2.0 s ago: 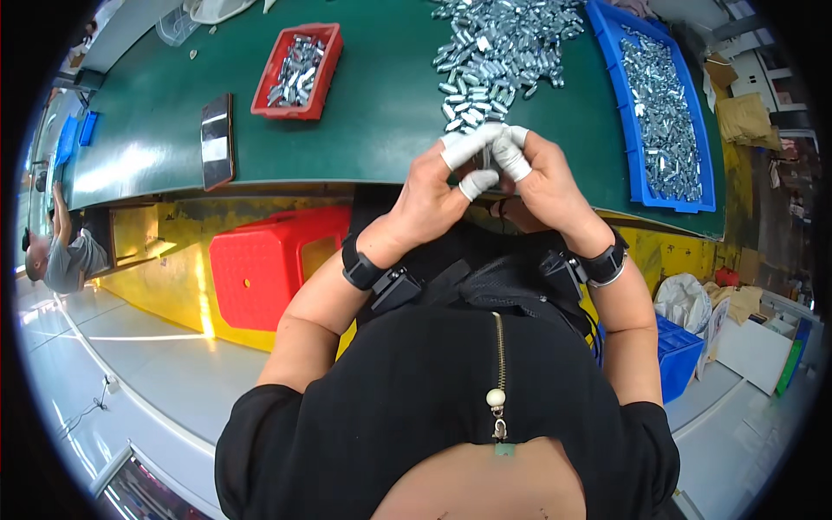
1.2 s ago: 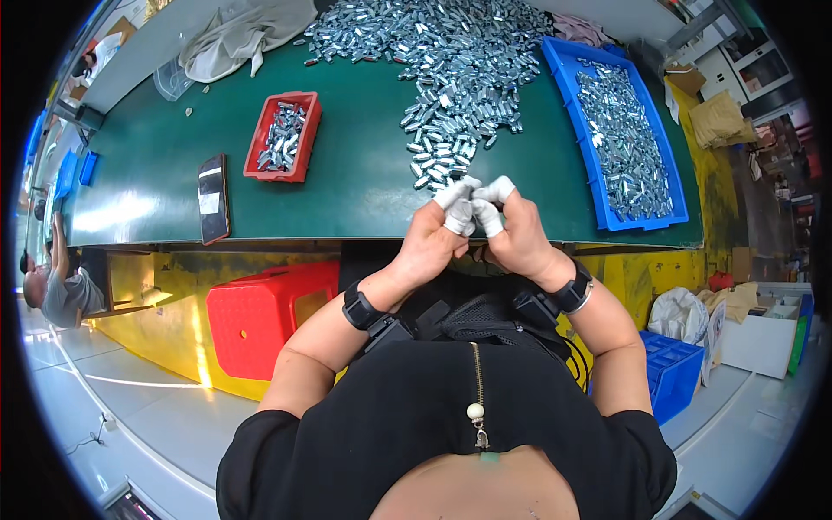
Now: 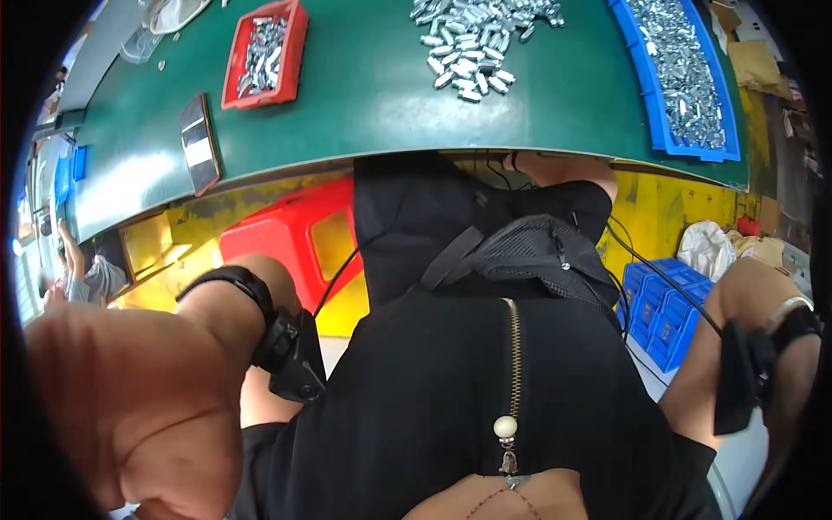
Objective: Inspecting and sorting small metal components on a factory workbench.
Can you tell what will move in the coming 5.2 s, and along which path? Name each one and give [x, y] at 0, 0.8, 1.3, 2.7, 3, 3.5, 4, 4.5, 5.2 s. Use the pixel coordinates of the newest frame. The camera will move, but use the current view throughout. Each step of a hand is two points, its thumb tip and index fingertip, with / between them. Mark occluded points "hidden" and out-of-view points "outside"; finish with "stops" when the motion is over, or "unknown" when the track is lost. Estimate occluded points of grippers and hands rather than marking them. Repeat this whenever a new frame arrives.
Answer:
round metal ring gauge: hidden hidden hidden [189, 70] [248, 83] [434, 108] [481, 93] [478, 100] [467, 107]
small silver metal pin: hidden hidden hidden hidden hidden [511, 80] [495, 93] [489, 100] [477, 103]
left hand: [101, 434]/[50, 352] [125, 456]/[52, 258] outside [164, 107]/[180, 32] [234, 118]/[226, 49] [444, 109]/[440, 83] [470, 85]/[497, 82] [492, 125]/[486, 65] [476, 120]/[461, 61]
right hand: [768, 296]/[766, 179] [715, 266]/[699, 160] [699, 275]/[698, 167] [744, 254]/[741, 142] [788, 306]/[807, 201] [516, 80]/[517, 72] [517, 98]/[512, 80] [504, 95]/[501, 85] [481, 84]/[477, 77]

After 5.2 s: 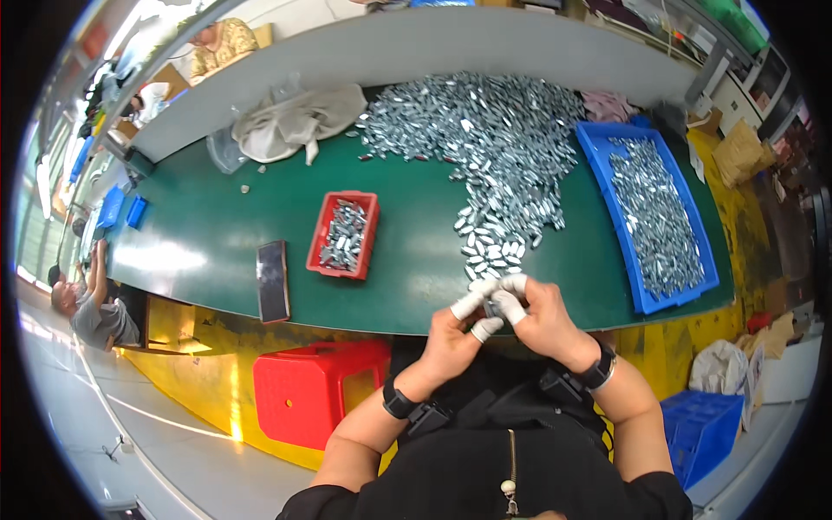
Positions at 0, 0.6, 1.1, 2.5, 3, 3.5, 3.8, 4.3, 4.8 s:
round metal ring gauge: [490, 309] [524, 318] [440, 277] [511, 310] [456, 290] [448, 290] [480, 303] [513, 313] [503, 306]
left hand: [496, 318]/[488, 276] [525, 325]/[530, 291] [447, 278]/[445, 262] [515, 324]/[511, 284] [456, 286]/[470, 284] [455, 296]/[450, 271] [477, 302]/[484, 291] [508, 307]/[521, 287] [509, 323]/[509, 284]
right hand: [500, 295]/[498, 289] [525, 305]/[516, 308] [648, 245]/[650, 235] [521, 304]/[521, 301] [563, 278]/[564, 281] [525, 289]/[521, 277] [522, 290]/[521, 275] [527, 308]/[526, 299] [520, 306]/[519, 301]

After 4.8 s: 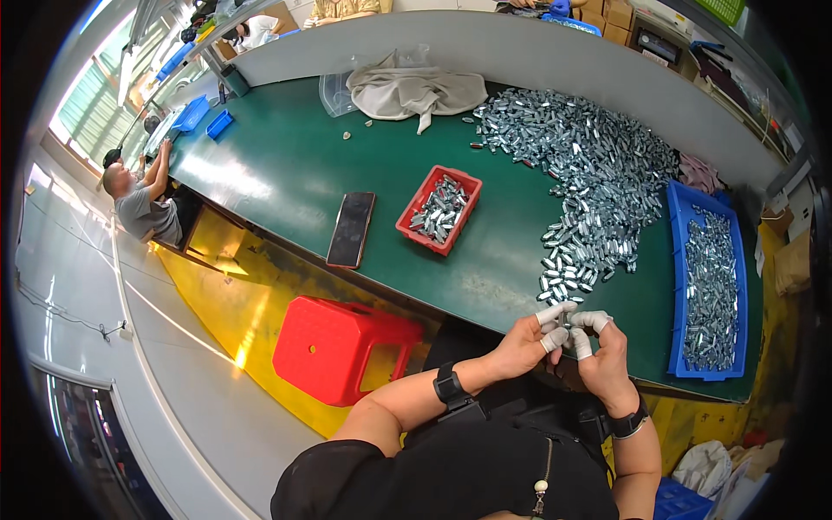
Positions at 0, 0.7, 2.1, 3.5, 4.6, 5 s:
round metal ring gauge: [563, 324] [566, 339] [523, 305] [505, 285] [557, 323] [564, 329]
left hand: [564, 340]/[574, 306] [563, 351]/[578, 315] [521, 307]/[527, 295] [510, 284]/[517, 279] [563, 333]/[572, 313] [567, 342]/[573, 304]
right hand: [579, 328]/[580, 323] [571, 331]/[571, 336] [581, 306]/[583, 299] [702, 303]/[709, 294] [575, 332]/[575, 324] [574, 322]/[573, 322]

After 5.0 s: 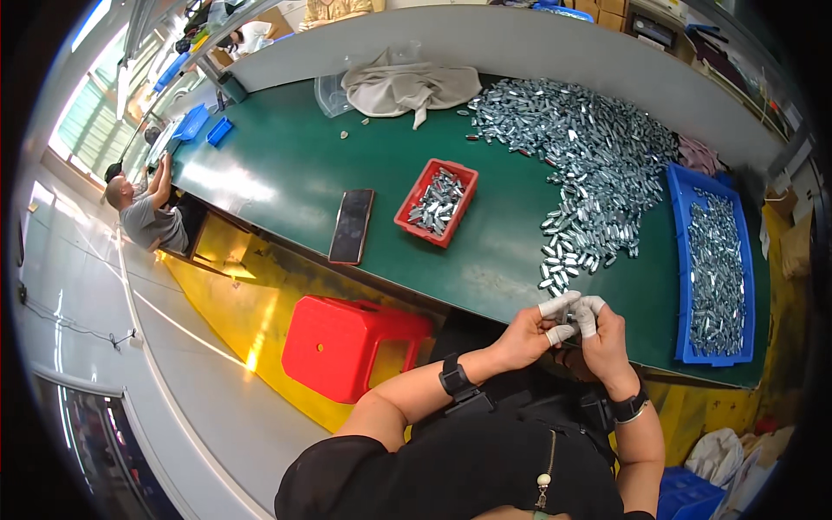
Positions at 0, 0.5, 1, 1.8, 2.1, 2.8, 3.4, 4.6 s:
round metal ring gauge: [567, 316] [562, 308] [576, 316] [514, 279] [531, 288] [555, 308] [509, 271] [518, 284]
small silver metal pin: hidden hidden hidden [578, 273] [568, 288] [563, 308] hidden hidden
left hand: [571, 329]/[576, 290] [562, 321]/[568, 284] [579, 322]/[585, 300] [523, 284]/[521, 266] [529, 288]/[536, 279] [559, 322]/[567, 288] [510, 268]/[518, 264] [525, 287]/[527, 272]
right hand: [577, 309]/[577, 309] [569, 304]/[566, 313] [584, 311]/[583, 318] [579, 278]/[580, 269] [572, 292]/[574, 280] [570, 316]/[570, 306] [707, 294]/[708, 287] [580, 284]/[585, 275]

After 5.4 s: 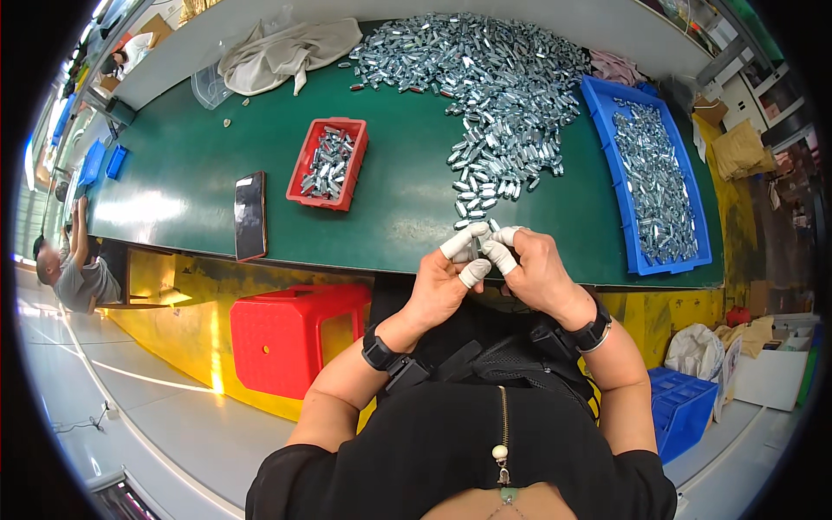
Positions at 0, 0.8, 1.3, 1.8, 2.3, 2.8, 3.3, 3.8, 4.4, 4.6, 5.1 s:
round metal ring gauge: [476, 247] [481, 246] [465, 241] [462, 238] [457, 238] [445, 237] [446, 234] [445, 234] [481, 250] [482, 253] [488, 256]
small silver metal pin: [485, 243] [489, 241] [501, 240] [503, 240] hidden hidden hidden hidden hidden hidden hidden
small silver metal pin: [494, 225] [494, 225] [494, 225] [494, 225] [494, 225] [494, 225] [494, 225] [494, 224] [490, 244] [490, 250] [495, 248]
left hand: [485, 264]/[484, 225] [488, 259]/[491, 229] [469, 242]/[477, 228] [468, 241]/[473, 226] [465, 242]/[471, 227] [453, 240]/[458, 227] [452, 241]/[451, 223] [452, 240]/[452, 221] [475, 242]/[499, 240] [483, 256]/[498, 243] [496, 275]/[500, 239]
right hand: [491, 248]/[490, 244] [492, 250]/[492, 243] [510, 241]/[508, 235] [511, 245]/[509, 240] [531, 248]/[530, 249] [545, 222]/[544, 225] [625, 173]/[624, 173] [507, 230]/[509, 221] [497, 249]/[496, 234] [499, 258]/[498, 243] [505, 258]/[503, 245]

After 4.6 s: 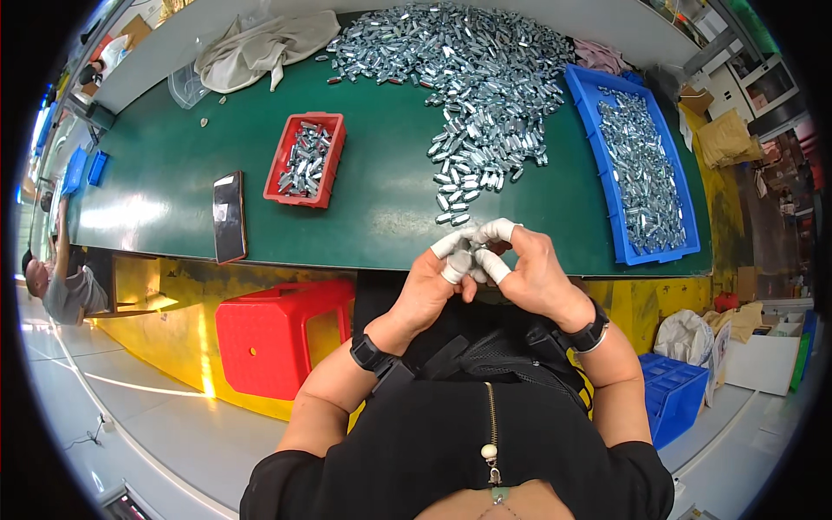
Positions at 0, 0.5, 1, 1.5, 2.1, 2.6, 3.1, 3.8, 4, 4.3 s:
round metal ring gauge: [467, 247] [473, 250] [472, 247] [484, 246] [406, 227] hidden hidden hidden hidden [448, 174]
small silver metal pin: [476, 244] [481, 243] [480, 244] [499, 242] hidden hidden hidden hidden hidden hidden
bunch of silver metal pins: hidden hidden hidden hidden [489, 135] [498, 125] [498, 110] [514, 166] [517, 174] [527, 177]
left hand: [468, 251]/[483, 235] [482, 269]/[485, 231] [486, 265]/[483, 220] [483, 245]/[491, 229] [420, 237]/[403, 206] [486, 183]/[483, 153] [464, 119]/[461, 96] [508, 146]/[510, 124] [504, 155]/[507, 131] [464, 193]/[465, 164]
right hand: [485, 252]/[483, 236] [491, 252]/[489, 238] [489, 252]/[488, 239] [509, 243]/[512, 245] [587, 185]/[601, 167] [517, 156]/[533, 135] [520, 96]/[533, 78] [511, 142]/[511, 116] [515, 150]/[518, 123] [578, 154]/[579, 142]

